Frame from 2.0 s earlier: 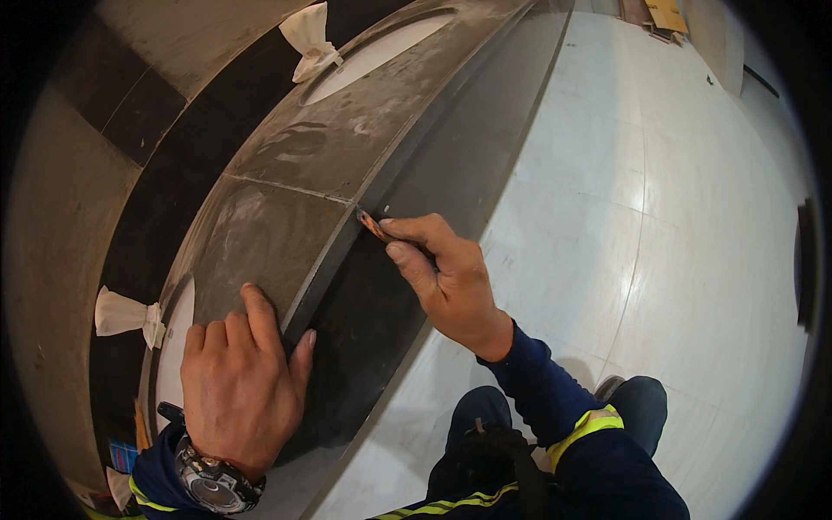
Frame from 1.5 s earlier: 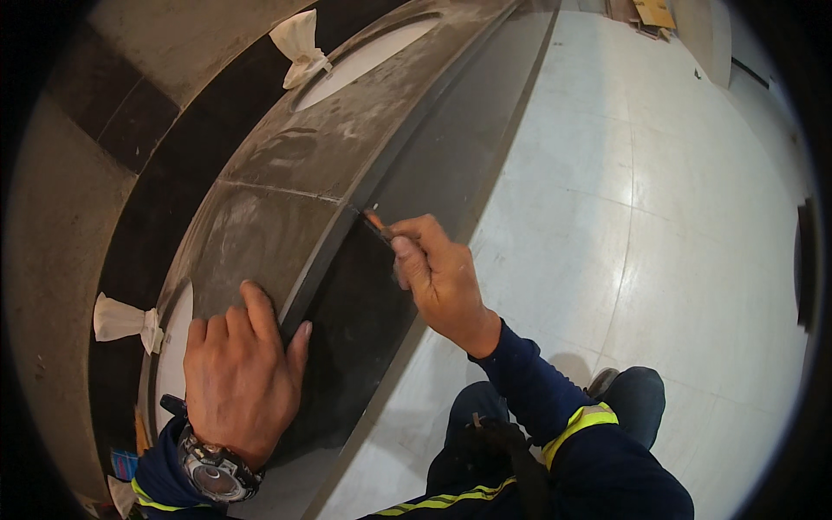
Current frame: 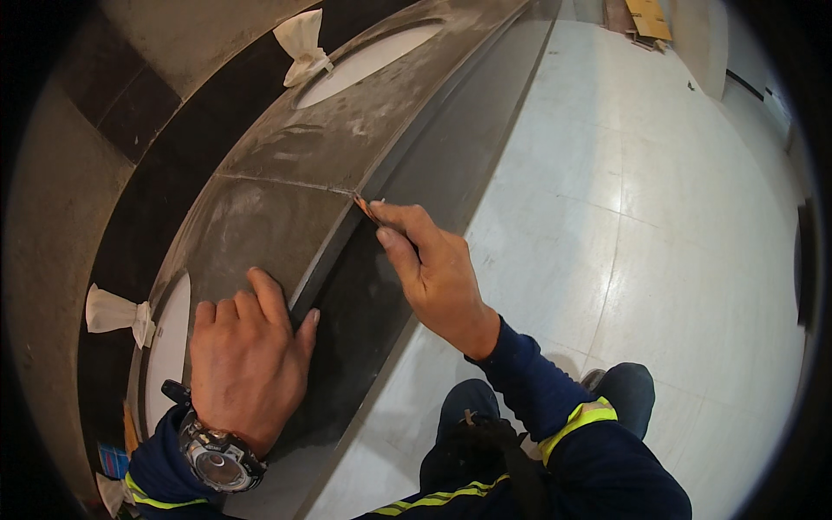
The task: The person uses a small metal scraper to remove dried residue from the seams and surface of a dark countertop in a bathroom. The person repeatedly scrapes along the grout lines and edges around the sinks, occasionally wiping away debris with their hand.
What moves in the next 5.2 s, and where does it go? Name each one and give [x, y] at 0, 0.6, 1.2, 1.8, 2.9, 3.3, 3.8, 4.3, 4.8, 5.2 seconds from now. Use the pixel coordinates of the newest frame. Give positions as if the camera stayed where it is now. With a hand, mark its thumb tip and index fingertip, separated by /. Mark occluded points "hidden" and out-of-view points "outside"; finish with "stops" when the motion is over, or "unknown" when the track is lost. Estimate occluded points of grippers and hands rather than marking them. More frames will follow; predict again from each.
thin metal scraper blade with orange ends: [368, 211] [379, 221] [387, 200] [379, 204] [370, 221] [375, 214] [392, 228] [429, 275] [408, 283] [402, 274]
left hand: [306, 321]/[252, 277] [303, 317]/[250, 277] [303, 319]/[258, 277] [302, 319]/[253, 281] [295, 316]/[248, 274] [292, 314]/[247, 271] [293, 317]/[246, 271] [281, 316]/[243, 268] [257, 317]/[221, 268] [265, 328]/[227, 270]
right hand: [382, 232]/[377, 207] [393, 238]/[388, 225] [408, 221]/[400, 202] [415, 230]/[409, 215] [382, 240]/[377, 219] [393, 232]/[392, 215] [415, 248]/[415, 236] [443, 287]/[444, 281] [424, 298]/[416, 279] [417, 290]/[408, 270]

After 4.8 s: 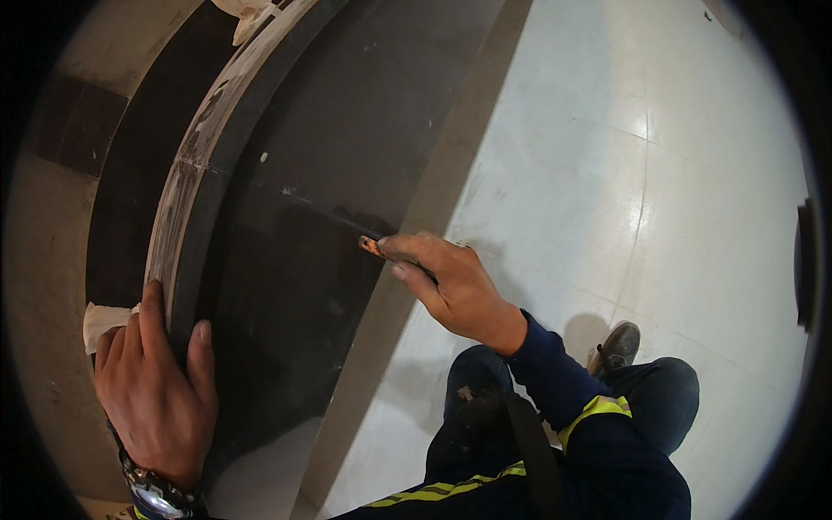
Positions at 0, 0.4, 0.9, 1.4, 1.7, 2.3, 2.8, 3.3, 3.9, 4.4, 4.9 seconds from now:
thin metal scraper blade with orange ends: [374, 248] [360, 240] [349, 233] [324, 224] [279, 200] [324, 219] [309, 209] [286, 197] [376, 231] [336, 186] [327, 185]
left hand: [188, 328]/[141, 285] [196, 340]/[143, 287] [200, 332]/[149, 281] [201, 330]/[153, 280] [207, 326]/[153, 279] [208, 327]/[155, 280] [200, 323]/[157, 279] [208, 320]/[159, 280] [210, 318]/[159, 280] [221, 318]/[164, 280] [215, 323]/[168, 279]
right hand: [397, 266]/[385, 241] [384, 258]/[366, 235] [367, 252]/[356, 229] [343, 243]/[330, 221] [319, 230]/[304, 205] [344, 240]/[334, 219] [329, 227]/[323, 215] [321, 226]/[312, 208] [388, 245]/[380, 229] [362, 200]/[357, 184] [355, 201]/[343, 178]

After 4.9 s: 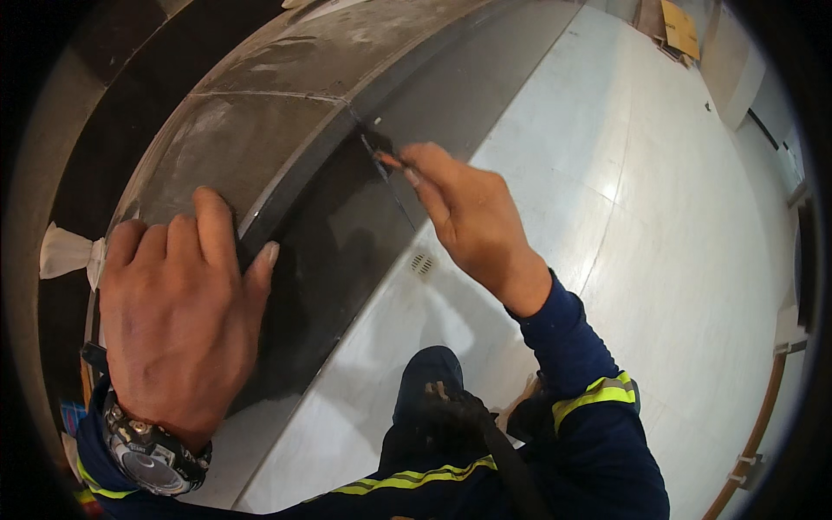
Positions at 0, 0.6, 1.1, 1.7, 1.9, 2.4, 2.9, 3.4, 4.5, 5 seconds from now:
thin metal scraper blade with orange ends: [391, 161] [435, 247] [396, 225] [393, 220] [410, 241] [383, 171] [379, 157] [426, 223] [444, 217] [426, 244]
left hand: [241, 258]/[203, 196] [240, 254]/[195, 196] [235, 246]/[189, 186] [226, 243]/[183, 190] [227, 243]/[184, 188] [247, 249]/[201, 194] [253, 251]/[202, 196] [246, 248]/[199, 196] [240, 243]/[200, 192] [229, 238]/[191, 191]
right hand: [412, 181]/[408, 160] [443, 254]/[440, 243] [401, 242]/[400, 224] [402, 241]/[398, 224] [417, 257]/[413, 244] [395, 193]/[400, 187] [390, 182]/[411, 186] [426, 234]/[435, 240] [448, 232]/[449, 237] [424, 251]/[418, 256]

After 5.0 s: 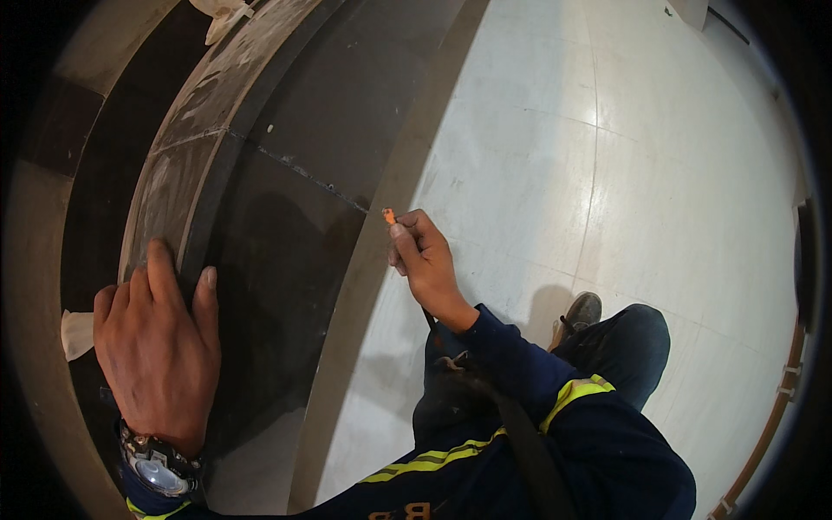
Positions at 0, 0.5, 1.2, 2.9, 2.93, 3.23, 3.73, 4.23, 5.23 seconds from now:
thin metal scraper blade with orange ends: [391, 220] [370, 217] [376, 220] [342, 184] [348, 191] [510, 244] [332, 179] [503, 261] [381, 217]
left hand: [193, 274]/[152, 246] [193, 272]/[152, 246] [192, 274]/[151, 245] [211, 280]/[162, 247] [209, 281]/[160, 248] [206, 276]/[159, 248] [197, 276]/[160, 248] [206, 278]/[159, 251] [192, 275]/[149, 244]
right hand: [391, 227]/[389, 234] [372, 224]/[376, 234] [384, 224]/[385, 231] [354, 191]/[361, 184] [360, 197]/[368, 191] [409, 224]/[417, 221] [350, 188]/[351, 182] [408, 237]/[408, 232] [389, 228]/[377, 213]

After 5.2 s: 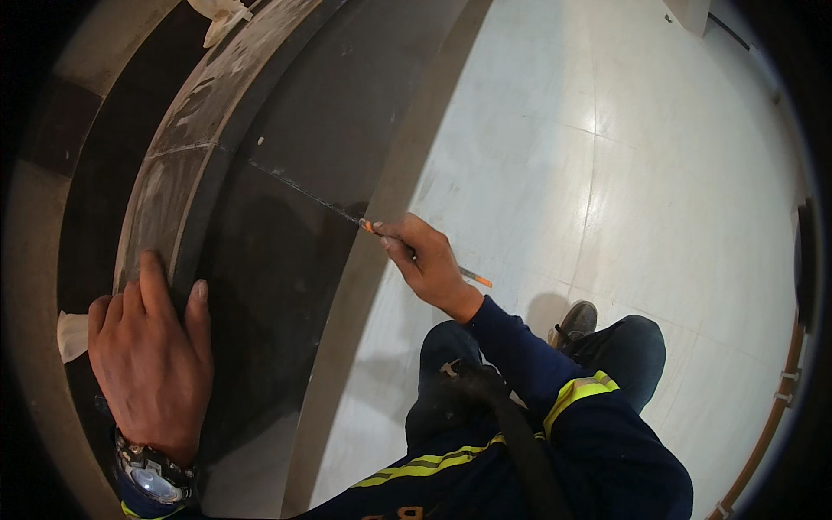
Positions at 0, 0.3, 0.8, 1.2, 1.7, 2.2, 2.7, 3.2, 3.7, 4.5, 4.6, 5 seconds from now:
thin metal scraper blade with orange ends: [374, 229] [360, 225] [345, 224] [338, 218] [297, 191] [322, 202] [291, 190] [336, 207] [624, 129] [438, 136] [531, 174] [496, 283]
left hand: [184, 286]/[142, 255] [184, 287]/[142, 257] [184, 286]/[143, 258] [185, 286]/[144, 256] [185, 286]/[145, 257] [187, 283]/[147, 257] [184, 286]/[146, 261] [190, 288]/[148, 263] [200, 280]/[154, 258] [211, 283]/[159, 261] [209, 285]/[158, 268] [207, 286]/[165, 277]
right hand: [382, 239]/[370, 224] [373, 237]/[362, 223] [363, 234]/[353, 221] [358, 230]/[345, 215] [327, 208]/[317, 193] [338, 214]/[331, 201] [309, 197]/[304, 188] [350, 214]/[342, 200] unknown

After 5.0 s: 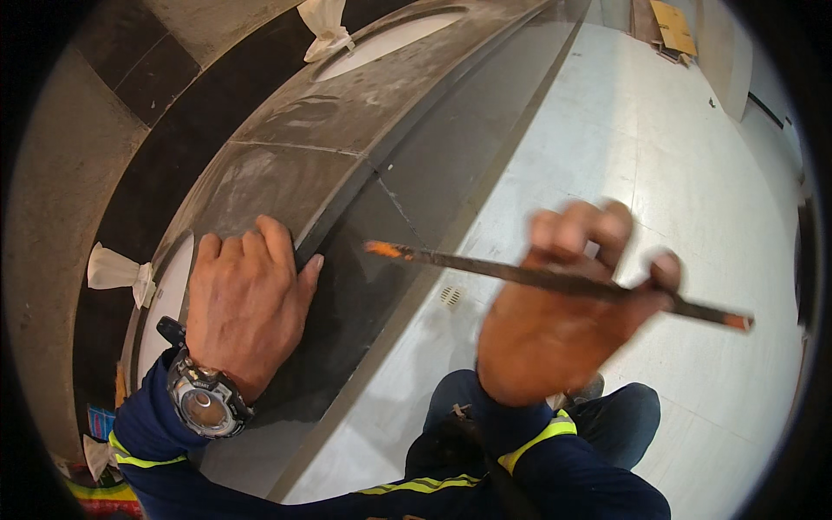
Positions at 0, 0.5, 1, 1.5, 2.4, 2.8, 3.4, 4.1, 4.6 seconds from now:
thin metal scraper blade with orange ends: [559, 281] [570, 272] [421, 170] [450, 39] outside [573, 258] [579, 247] [365, 182] [385, 183]
left hand: [301, 265]/[264, 244] [306, 266]/[266, 236] [316, 268]/[274, 232] [337, 260]/[290, 223] [328, 262]/[283, 245] [339, 214]/[299, 153] [339, 270]/[361, 169] [309, 257]/[271, 205] [315, 253]/[274, 205]
right hand: [677, 327]/[685, 276] [678, 293]/[674, 245] [436, 190]/[422, 163] [333, 99]/[309, 107] [383, 99]/[367, 111] [597, 265]/[565, 247] [581, 257]/[568, 236] [385, 226]/[376, 173] [416, 220]/[395, 165]

